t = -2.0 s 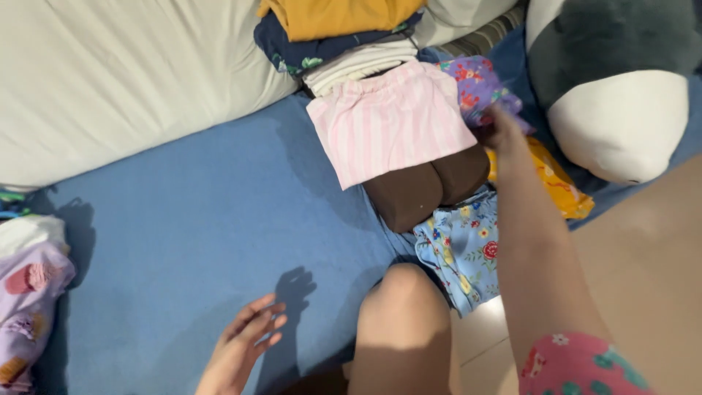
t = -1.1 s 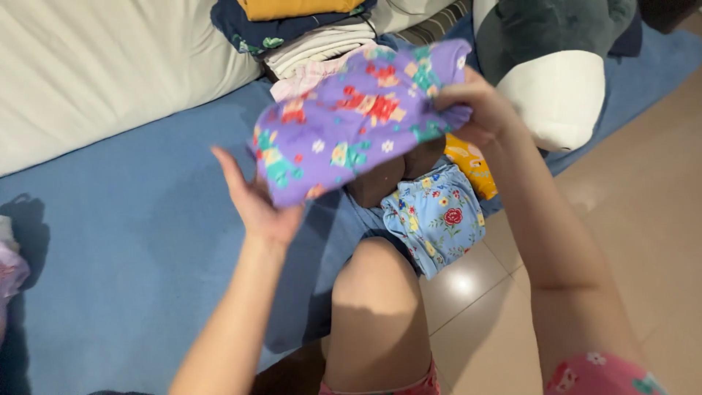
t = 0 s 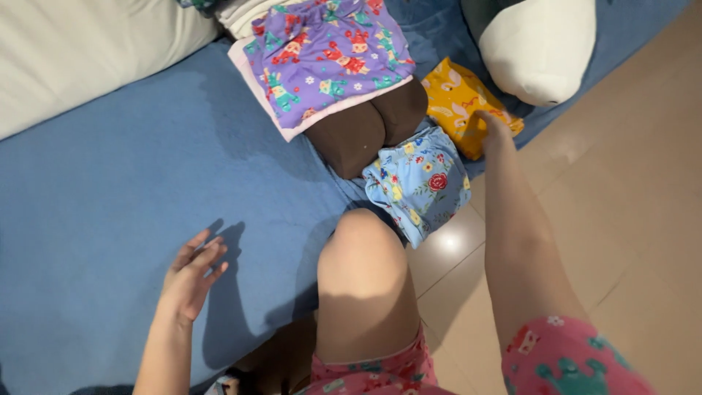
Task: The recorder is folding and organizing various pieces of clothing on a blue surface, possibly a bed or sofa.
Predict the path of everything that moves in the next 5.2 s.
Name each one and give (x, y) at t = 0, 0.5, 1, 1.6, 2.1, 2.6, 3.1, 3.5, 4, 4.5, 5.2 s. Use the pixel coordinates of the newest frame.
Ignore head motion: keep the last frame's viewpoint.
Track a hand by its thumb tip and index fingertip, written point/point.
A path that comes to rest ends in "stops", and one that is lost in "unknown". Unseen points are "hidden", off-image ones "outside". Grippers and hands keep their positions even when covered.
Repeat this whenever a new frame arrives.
yellow flamingo-print garment: (466, 108) (499, 107) (452, 169) (424, 164) (523, 57) (469, 100) hidden hidden hidden hidden hidden
light blue floral shorts: (419, 182) (419, 182) (419, 182) (378, 183) (448, 83) (433, 147) hidden hidden hidden hidden hidden
left hand: (212, 245)/(208, 232) (232, 228)/(235, 212) (247, 240)/(249, 225) (243, 250)/(245, 236) (227, 259)/(232, 246) (230, 247)/(235, 235) (183, 274)/(175, 262) outside outside outside (57, 332)/(25, 345)
right hand: (477, 110)/(491, 116) (516, 89)/(514, 79) (477, 150)/(470, 127) (444, 174)/(427, 167) (524, 94)/(520, 65) (483, 124)/(509, 134) (241, 217)/(237, 182) (210, 246)/(197, 223) (221, 245)/(207, 225) (216, 247)/(202, 229) (209, 238)/(203, 217)

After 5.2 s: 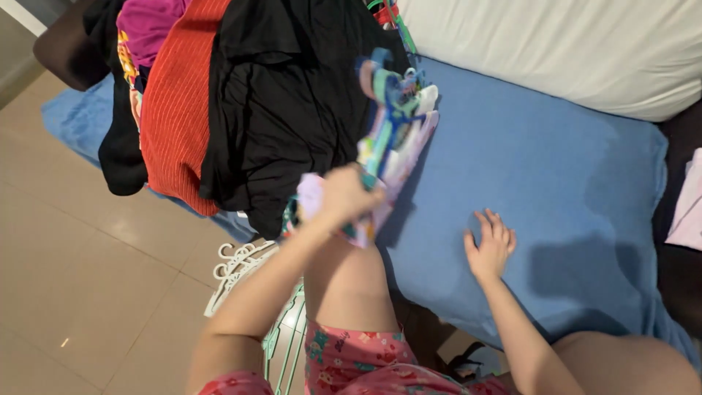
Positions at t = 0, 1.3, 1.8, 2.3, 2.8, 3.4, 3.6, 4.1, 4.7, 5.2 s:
bunch of children's clothes on hangers: (367, 170) hidden (467, 209) (249, 220) (361, 82) (386, 32) stops
lavender animal and rainbow T-shirt: hidden hidden (471, 253) (205, 218) (338, 158) (325, 121) (328, 118) (354, 124) (324, 153) (324, 153)
dark blue plastic hanger: (389, 115) hidden (516, 110) (447, 83) (398, 63) (404, 55) (395, 55) (358, 15) (305, 99) (161, 283)
black garment: (285, 104) (284, 39) outside stops
left hand: (378, 194)/(358, 183) (300, 77)/(292, 92) (256, 134)/(177, 72) outside (341, 111)/(322, 71) (421, 76)/(446, 43) (405, 74)/(411, 69) (358, 20)/(366, 9) (284, 32)/(301, 43) (145, 259)/(146, 232)

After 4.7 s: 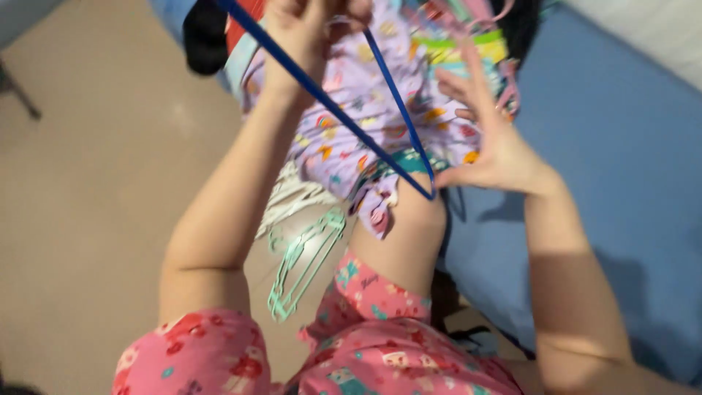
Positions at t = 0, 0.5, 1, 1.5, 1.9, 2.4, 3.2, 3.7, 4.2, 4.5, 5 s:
lavender animal and rainbow T-shirt: (356, 115) (356, 115) (356, 115) (356, 115) (356, 115) (343, 93) (365, 100) (678, 285) outside outside (600, 150)
dark blue plastic hanger: (340, 66) (153, 220) (198, 271) (213, 328) (213, 328) (213, 328) (213, 328) (213, 328) hidden hidden hidden
left hand: outside (136, 198)/(145, 169) (177, 309)/(182, 304) (191, 356)/(155, 362) (281, 223)/(264, 205) (438, 87)/(459, 61) (338, 80)/(346, 57) (570, 206)/(588, 187) outside (549, 95)/(573, 122) (487, 137)/(486, 118)
right hand: (453, 163)/(478, 44) (282, 236)/(255, 187) (309, 231)/(264, 207) (258, 300)/(218, 289) (295, 238)/(264, 208) (496, 115)/(511, 111) (511, 91)/(510, 85) unknown

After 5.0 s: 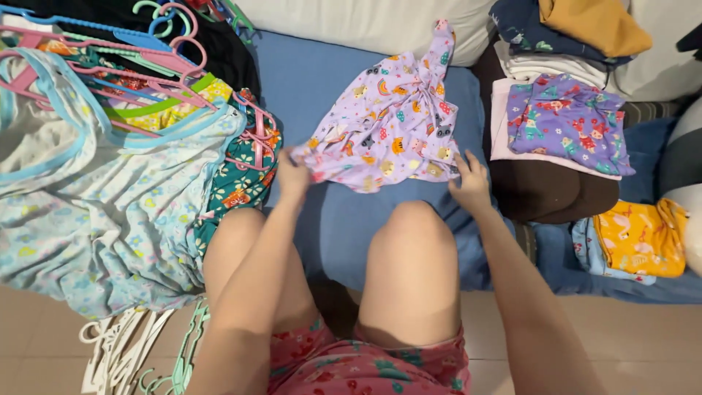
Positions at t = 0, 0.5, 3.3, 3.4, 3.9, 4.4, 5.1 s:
lavender animal and rainbow T-shirt: (384, 126) (361, 119) hidden (419, 16) (352, 210) (359, 209) (369, 126)
left hand: (299, 162)/(289, 148) (326, 202)/(318, 170) unknown
right hand: (450, 179)/(453, 155) (399, 163)/(416, 131) unknown

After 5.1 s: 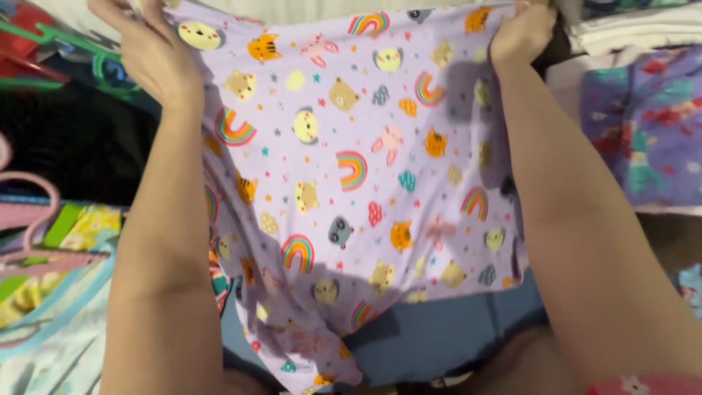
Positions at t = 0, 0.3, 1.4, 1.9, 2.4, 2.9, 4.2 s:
bunch of children's clothes on hangers: (55, 302) (55, 302) (55, 302) (55, 302) (18, 365) outside outside
lavender animal and rainbow T-shirt: (351, 165) (360, 152) (380, 221) (391, 231) (388, 202) (384, 227) (381, 295)
left hand: (154, 5)/outside (213, 52)/(173, 22) (276, 372)/(285, 344) (279, 310)/(282, 294) (237, 255)/(217, 224) (229, 299)/(208, 293) outside
right hand: (528, 5)/(531, 4) (504, 40)/(519, 19) (543, 250)/(568, 242) (565, 272)/(585, 268) (559, 277)/(577, 265) (558, 278)/(561, 270) (575, 329)/(560, 327)

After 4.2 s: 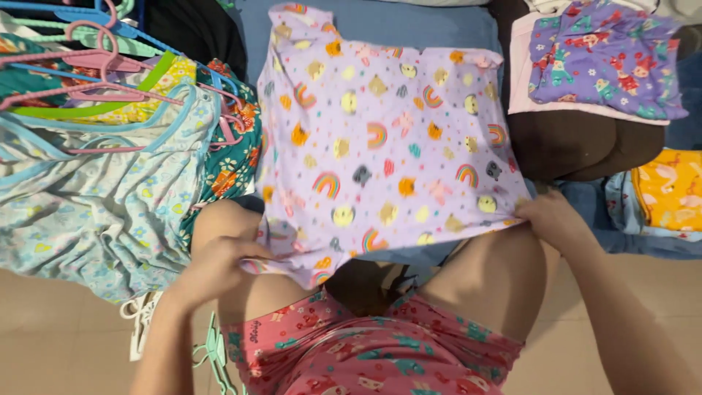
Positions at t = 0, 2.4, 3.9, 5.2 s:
lavender animal and rainbow T-shirt: (384, 154) hidden (382, 123) (402, 97)

